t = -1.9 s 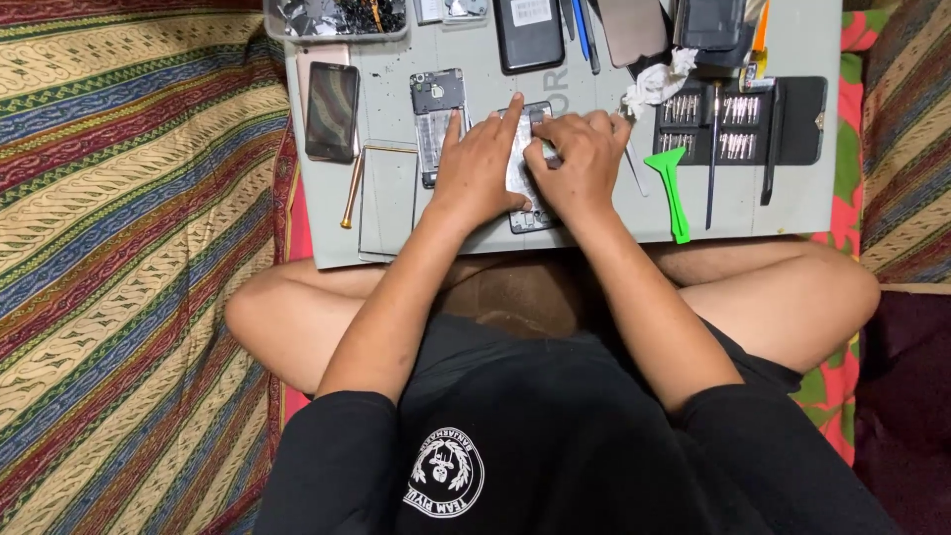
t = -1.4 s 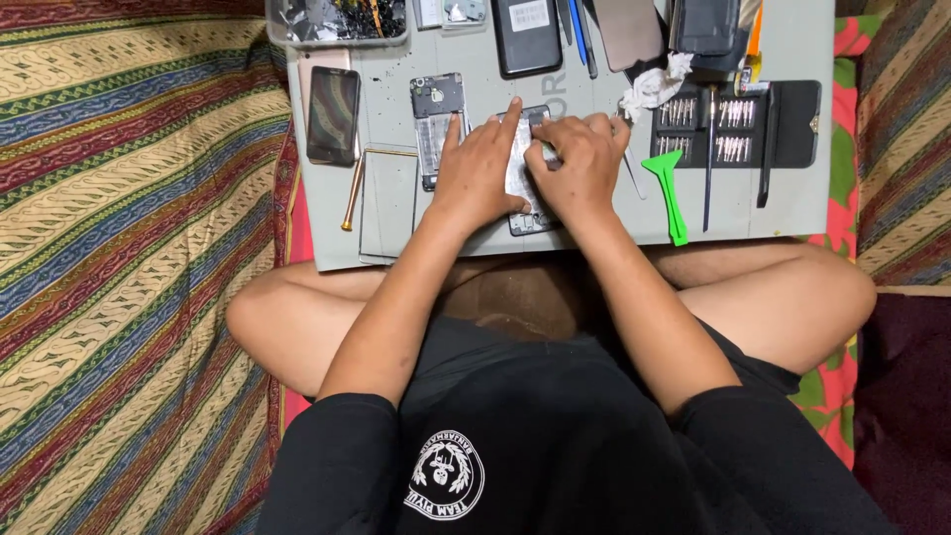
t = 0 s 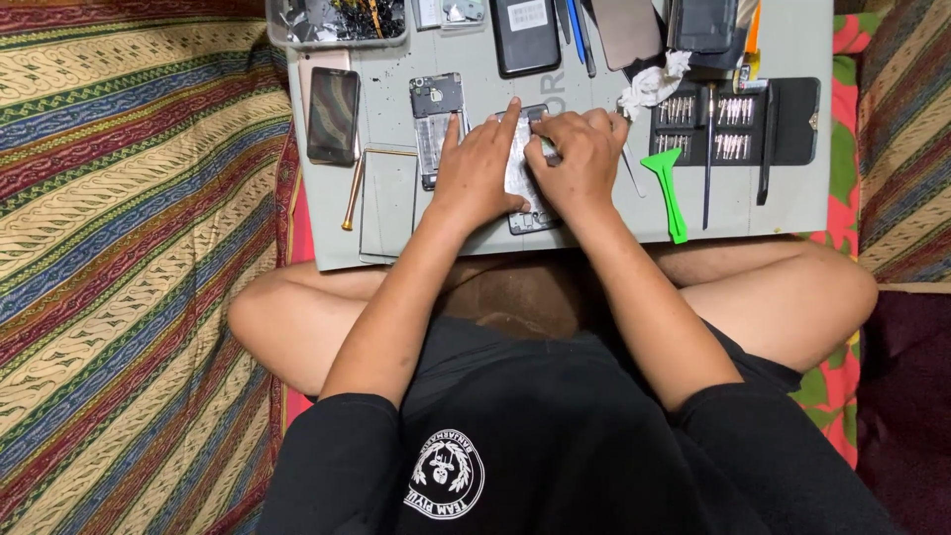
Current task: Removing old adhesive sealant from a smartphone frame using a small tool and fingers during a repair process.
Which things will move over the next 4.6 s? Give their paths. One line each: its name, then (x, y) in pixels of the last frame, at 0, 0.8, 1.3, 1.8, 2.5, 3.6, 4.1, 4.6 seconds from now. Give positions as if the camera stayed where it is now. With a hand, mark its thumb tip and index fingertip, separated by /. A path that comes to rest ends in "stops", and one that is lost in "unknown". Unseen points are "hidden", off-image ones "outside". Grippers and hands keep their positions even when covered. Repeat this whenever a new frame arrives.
small metal scraper blade: (547, 150) (551, 147) (555, 148) (555, 154) (555, 181) (555, 183) (547, 149) (545, 147)
right hand: (533, 135)/(532, 130) (541, 137)/(539, 124) (543, 138)/(539, 128) (543, 143)/(542, 133) (546, 170)/(546, 154) (545, 172)/(545, 158) (537, 132)/(539, 126) (536, 128)/(537, 126)

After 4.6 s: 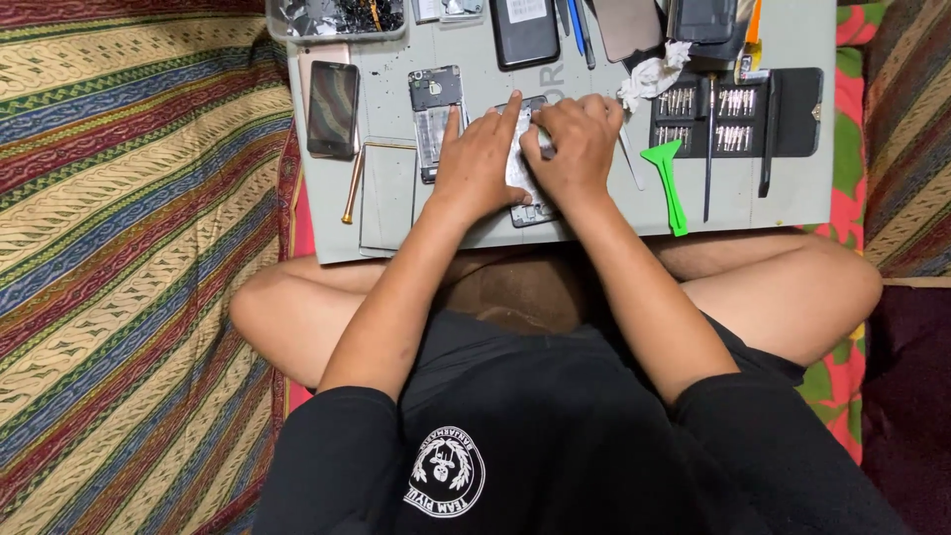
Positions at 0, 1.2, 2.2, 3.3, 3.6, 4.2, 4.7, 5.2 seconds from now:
small metal scraper blade: (544, 141) (558, 185) (541, 167) (541, 156) (538, 154) (543, 167) (540, 180) (538, 179)
left hand: (520, 202)/(513, 92) (522, 206)/(514, 93) (522, 203)/(513, 91) (520, 202)/(512, 92) (519, 203)/(511, 94) (520, 202)/(524, 129) stops
right hand: (534, 122)/(536, 120) (549, 198)/(550, 164) (551, 191)/(539, 138) (562, 171)/(540, 132) (564, 166)/(537, 129) (545, 187)/(536, 151) (535, 192)/(533, 158) (534, 194)/(532, 157)

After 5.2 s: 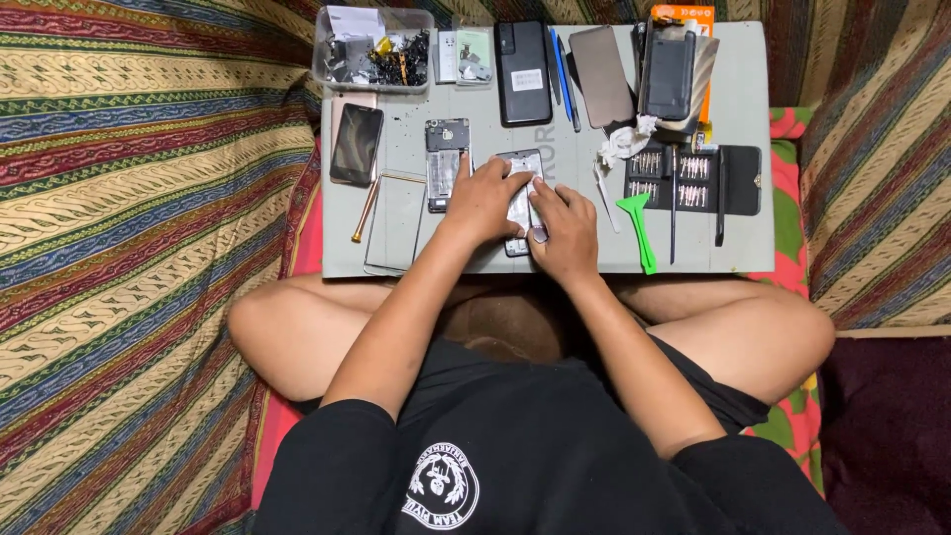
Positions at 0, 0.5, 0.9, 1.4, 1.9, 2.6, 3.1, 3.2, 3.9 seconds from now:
small metal scraper blade: (535, 214) (534, 213) (533, 213) (535, 208) (551, 168) (546, 158) stops
left hand: (521, 235)/(526, 177) (517, 230)/(523, 163) (515, 206)/(524, 163) (508, 216)/(516, 167) (519, 225)/(514, 167) stops
right hand: (531, 227)/(530, 195) (531, 223)/(530, 193) (531, 221)/(529, 192) (532, 216)/(529, 188) (559, 179)/(553, 161) (563, 159)/(551, 152) stops

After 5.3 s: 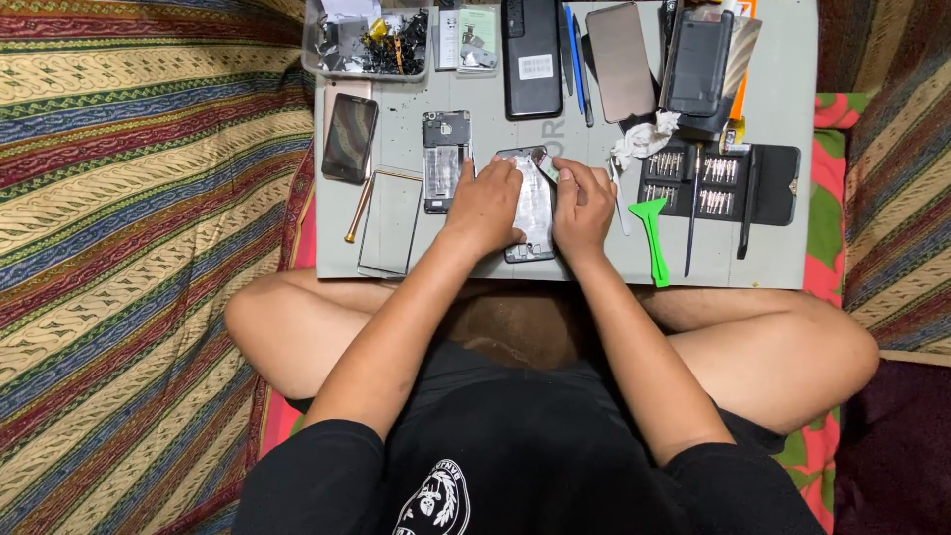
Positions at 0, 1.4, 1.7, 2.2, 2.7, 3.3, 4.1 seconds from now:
small metal scraper blade: (548, 168) (559, 164) (559, 162) (558, 163) (557, 167) (548, 192) (548, 192)
left hand: (517, 241)/(514, 177) (522, 239)/(529, 153) (522, 238)/(528, 156) (523, 237)/(534, 148) (521, 239)/(527, 168) (520, 236)/(521, 174) (521, 237)/(521, 178)
right hand: (565, 170)/(554, 161) (572, 170)/(562, 157) (572, 171)/(563, 157) (570, 171)/(563, 158) (558, 178)/(560, 162) (545, 192)/(538, 176) (545, 194)/(537, 179)

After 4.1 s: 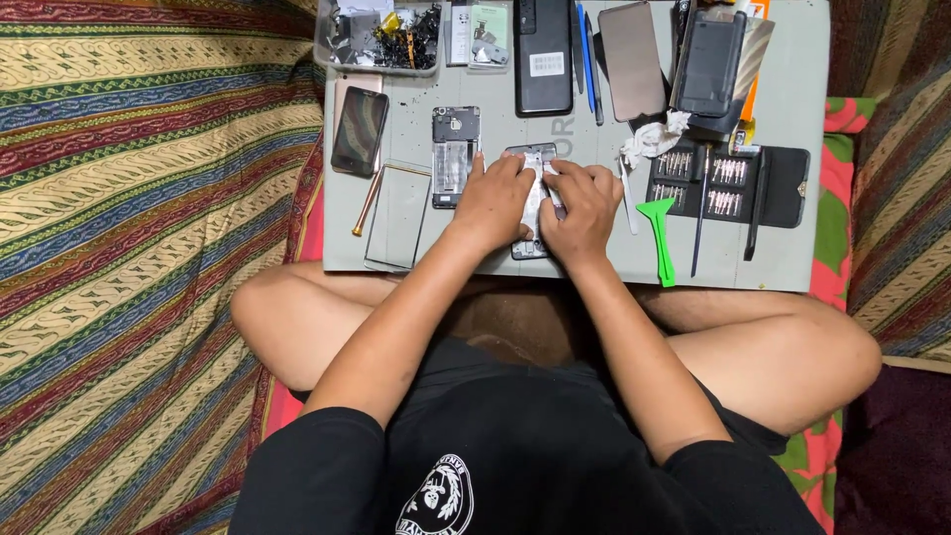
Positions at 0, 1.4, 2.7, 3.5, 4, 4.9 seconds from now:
smartphone frame with silver inner plate: (532, 201) (531, 203) (544, 213) (542, 220) stops
small metal scraper blade: (553, 192) (555, 187) (577, 174) (548, 185) stops
left hand: (525, 237)/(526, 178) (523, 238)/(526, 179) (545, 251)/(529, 184) (538, 265)/(526, 178) stops
right hand: (550, 194)/(543, 179) (554, 188)/(545, 175) (567, 177)/(587, 156) (552, 195)/(553, 181) stops

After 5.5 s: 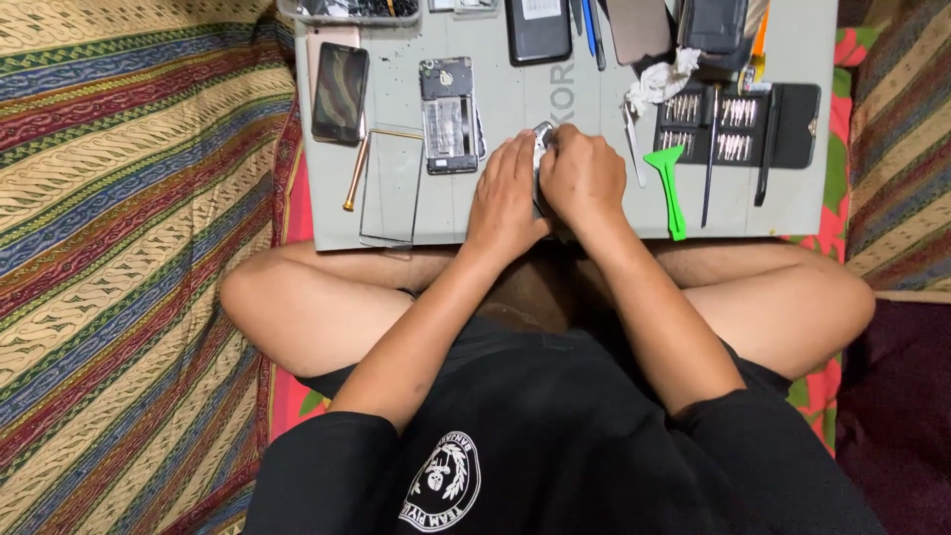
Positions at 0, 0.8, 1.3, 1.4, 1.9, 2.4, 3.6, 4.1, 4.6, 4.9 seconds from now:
small metal scraper blade: (550, 141) (550, 141) (551, 142) (551, 142) (551, 140) (552, 143) (584, 179) (577, 175) (550, 173) (551, 168)
left hand: (540, 220)/(528, 137) (548, 223)/(530, 137) (549, 225)/(530, 137) (552, 226)/(529, 138) (553, 224)/(530, 138) (551, 224)/(532, 139) (558, 180)/(538, 136) (533, 159)/(534, 143) (535, 187)/(519, 149) (537, 186)/(520, 149)
right hand: (558, 152)/(559, 145) (560, 150)/(557, 144) (561, 150)/(559, 143) (559, 147)/(559, 140) (561, 148)/(558, 141) (563, 151)/(559, 144) (595, 188)/(591, 160) (560, 166)/(562, 166) (536, 149)/(542, 163) (539, 139)/(543, 157)

